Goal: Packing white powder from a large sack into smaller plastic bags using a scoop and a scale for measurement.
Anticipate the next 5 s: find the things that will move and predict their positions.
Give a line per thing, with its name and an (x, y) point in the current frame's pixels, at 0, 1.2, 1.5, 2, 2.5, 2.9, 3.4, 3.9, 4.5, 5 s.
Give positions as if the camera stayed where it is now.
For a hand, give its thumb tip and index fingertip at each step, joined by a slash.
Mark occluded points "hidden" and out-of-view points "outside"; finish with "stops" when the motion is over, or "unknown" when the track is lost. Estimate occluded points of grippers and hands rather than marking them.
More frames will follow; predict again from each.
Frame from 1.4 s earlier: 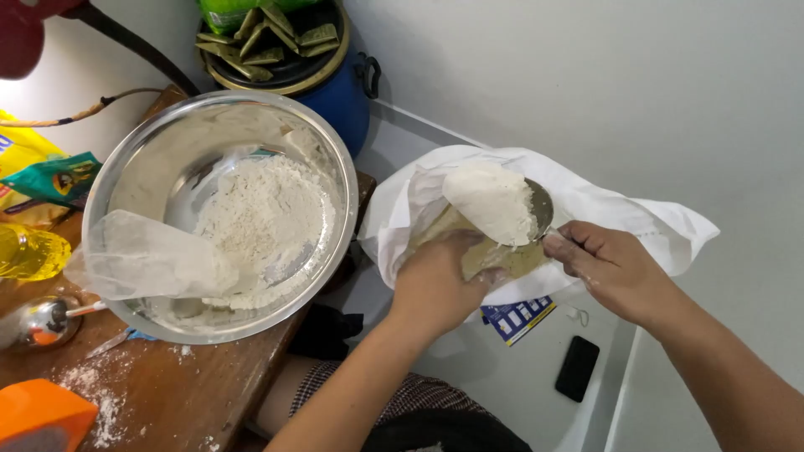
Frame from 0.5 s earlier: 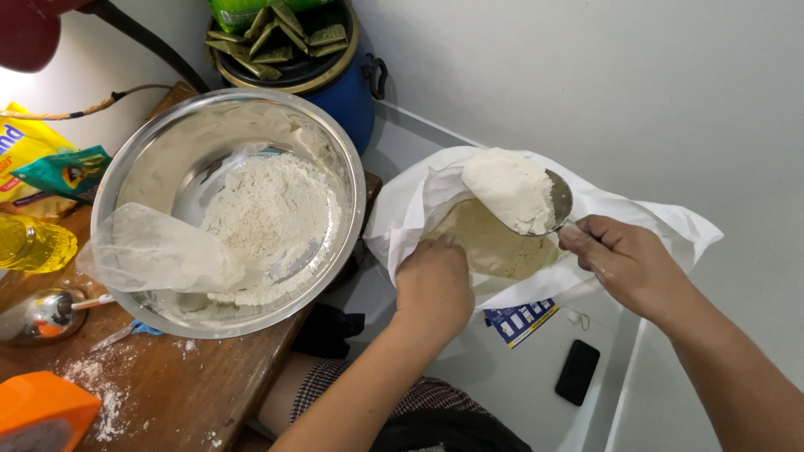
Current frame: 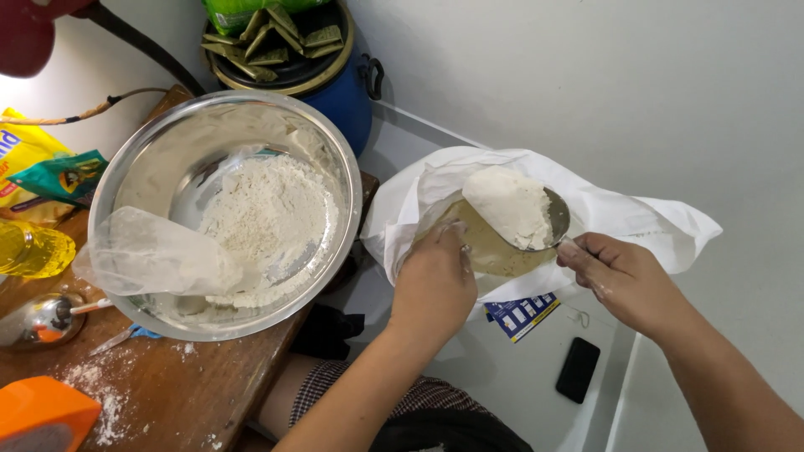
large metal scoop: (525, 213) (333, 165) (271, 182) (282, 202) (275, 196) (264, 200) (438, 142) (531, 248) hidden hidden
large white sack: (525, 236) (511, 230) (511, 230) (511, 230) (511, 230) (511, 230) (511, 230) (511, 230) (512, 222) (500, 223)
left hand: (459, 257)/(461, 227) (241, 261)/(210, 204) (247, 274)/(208, 232) (277, 279)/(252, 242) (275, 278)/(252, 245) (276, 280)/(253, 248) (339, 276)/(321, 212) (462, 268)/(485, 240) (465, 286)/(460, 267) (458, 291)/(448, 293)
right hand: (566, 246)/(560, 270) (382, 199)/(396, 228) (310, 210)/(327, 228) (312, 222)/(338, 222) (312, 215)/(317, 200) (292, 227)/(314, 212) (495, 207)/(493, 193) (595, 274)/(597, 256) (505, 223)/(511, 234) (494, 241)/(501, 248)

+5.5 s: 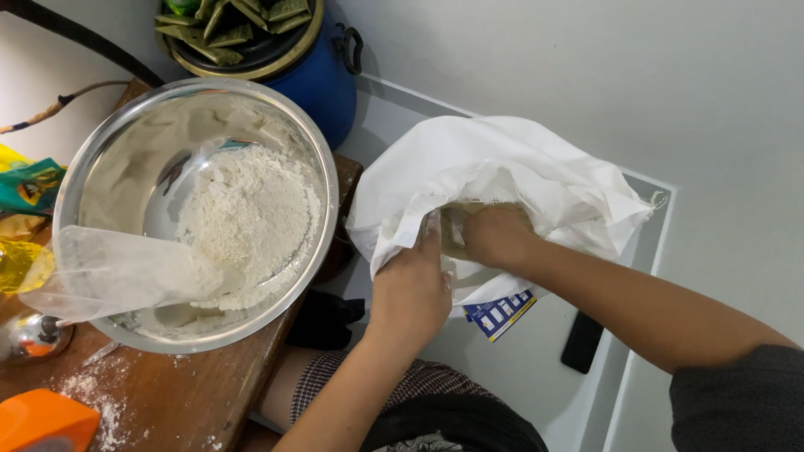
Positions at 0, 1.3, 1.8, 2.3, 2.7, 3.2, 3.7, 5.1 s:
large metal scoop: hidden (449, 226) (454, 225) (470, 230) (484, 221) (499, 211) (498, 209) (519, 203)
large white sack: (492, 207) (502, 207) (511, 207) (514, 210) stops
left hand: (440, 277)/(427, 229) (431, 276)/(427, 221) (428, 271)/(420, 216) (436, 279)/(416, 196) (437, 276)/(412, 204) (458, 275)/(409, 188) (463, 278)/(408, 187) (480, 285)/(402, 190)
right hand: (469, 243)/(481, 254) (458, 227)/(465, 230) (477, 230)/(476, 233) (513, 236)/(509, 254) (535, 235)/(531, 257) (548, 236)/(546, 260) (547, 235)/(545, 260) (568, 230)/(565, 263)

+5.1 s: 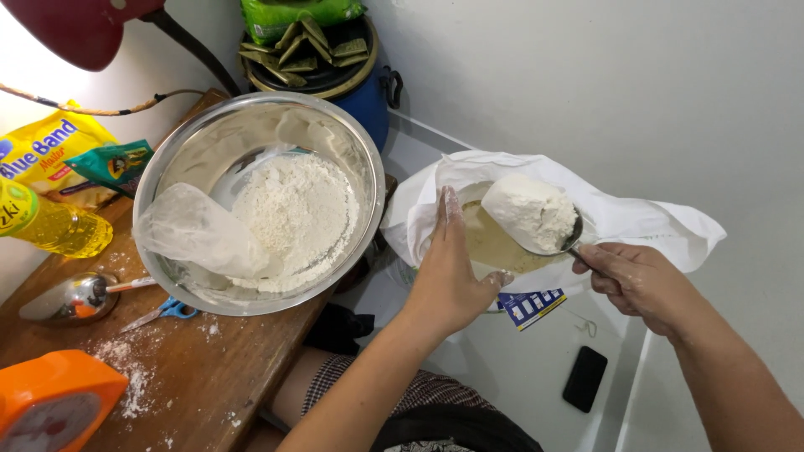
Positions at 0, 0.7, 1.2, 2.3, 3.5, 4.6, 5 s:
large metal scoop: (540, 218) (539, 180) (547, 190) (306, 167) (288, 203) (286, 191) (303, 191)
large white sack: (538, 229) (515, 233) stops
left hand: (508, 277)/(446, 192) (516, 245)/(439, 158) (533, 246)/(451, 159) (317, 282)/(250, 222) (310, 298)/(258, 250) (301, 296)/(261, 252) (249, 284)/(224, 250)
right hand: (583, 243)/(579, 274) (596, 206)/(586, 240) (598, 217)/(591, 249) (342, 189)/(351, 210) (307, 225)/(329, 223) (310, 204)/(332, 205) (324, 200)/(359, 203)

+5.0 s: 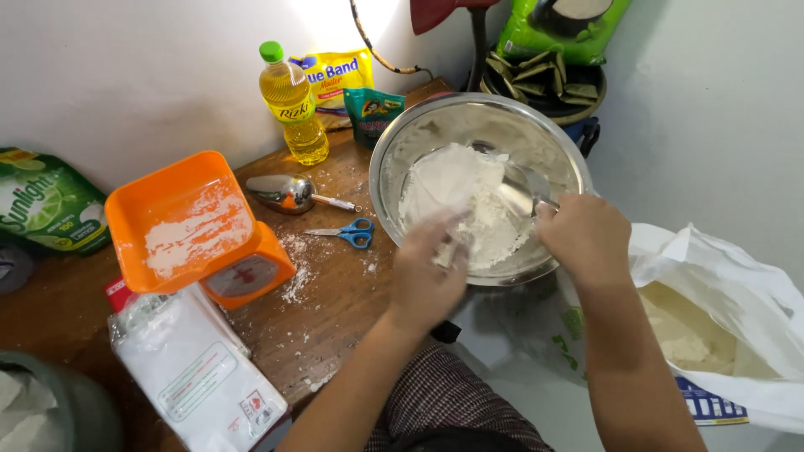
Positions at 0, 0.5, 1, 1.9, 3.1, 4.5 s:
large metal scoop: (521, 192) (492, 198) (486, 182) (521, 185) (536, 214) hidden
small clear plastic bag of powder: (440, 183) (438, 198) (428, 161) (462, 189) (456, 184) (435, 178)
left hand: (467, 246)/(472, 210) (440, 166)/(437, 141) (422, 103)/(418, 103) (453, 179)/(460, 169) (447, 210)/(479, 161) (444, 192)/(452, 138)
right hand: (541, 208)/(562, 224) (508, 215)/(520, 229) (511, 204)/(510, 221) (548, 215)/(545, 230) (593, 246)/(572, 259) (476, 168)/(471, 156)

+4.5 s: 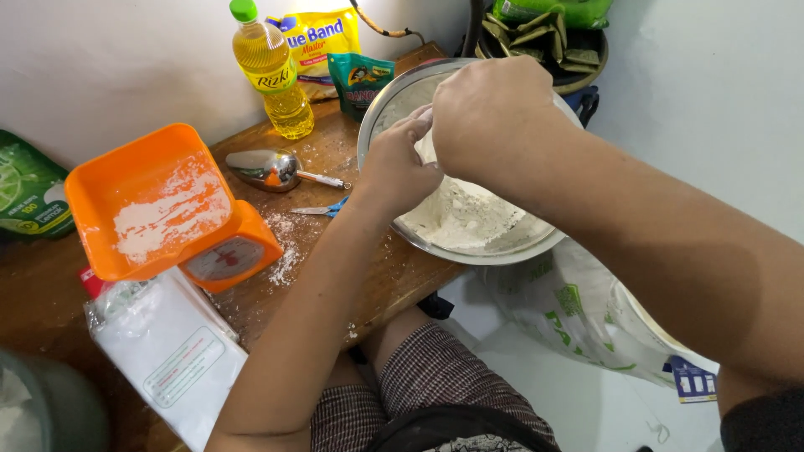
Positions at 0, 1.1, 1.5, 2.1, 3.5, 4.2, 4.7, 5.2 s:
small clear plastic bag of powder: (427, 153) (453, 149) (443, 155) (421, 141) (423, 132) (410, 111) (170, 62) (71, 123)
left hand: (437, 168)/(445, 108) (454, 197)/(455, 165) (425, 174)/(429, 176) (401, 113)/(391, 125) (383, 157)/(386, 145) (360, 137)/(361, 127) (67, 93)/(86, 92) outside/(5, 152)
right hand: (472, 141)/(466, 129) (506, 207)/(507, 210) (492, 186)/(508, 152) (452, 115)/(453, 111) (456, 133)/(464, 137) (449, 103)/(461, 106) (225, 34)/(244, 39) (128, 83)/(144, 87)

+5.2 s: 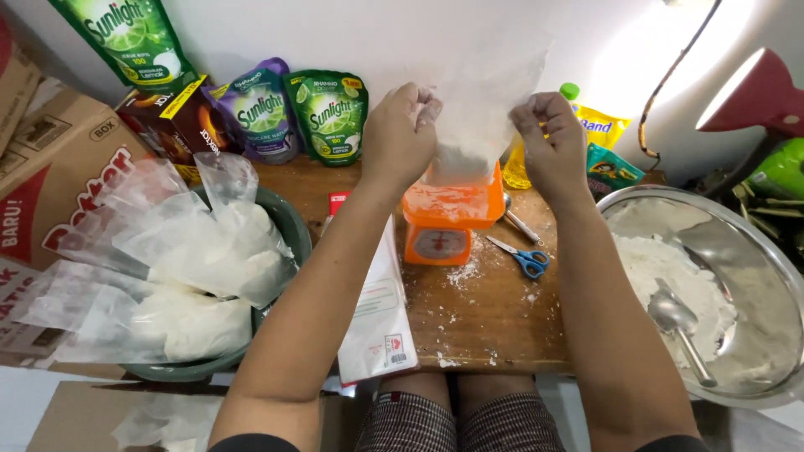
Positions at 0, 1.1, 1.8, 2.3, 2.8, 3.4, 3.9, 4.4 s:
small clear plastic bag of powder: (475, 116) (457, 130) (457, 129) (456, 129) (455, 130) (524, 114) (696, 201) (652, 245)
left hand: (425, 110)/(435, 114) (426, 139)/(424, 116) (425, 141)/(415, 103) (431, 136)/(420, 104) (432, 133)/(420, 116) (472, 108)/(478, 108) (648, 197)/(646, 194) (617, 240)/(618, 236)
right hand: (518, 109)/(523, 115) (469, 159)/(493, 137) (477, 162)/(499, 137) (479, 137)/(497, 120) (480, 132)/(493, 126) (559, 108)/(556, 118) (733, 199)/(743, 204) (682, 255)/(677, 251)

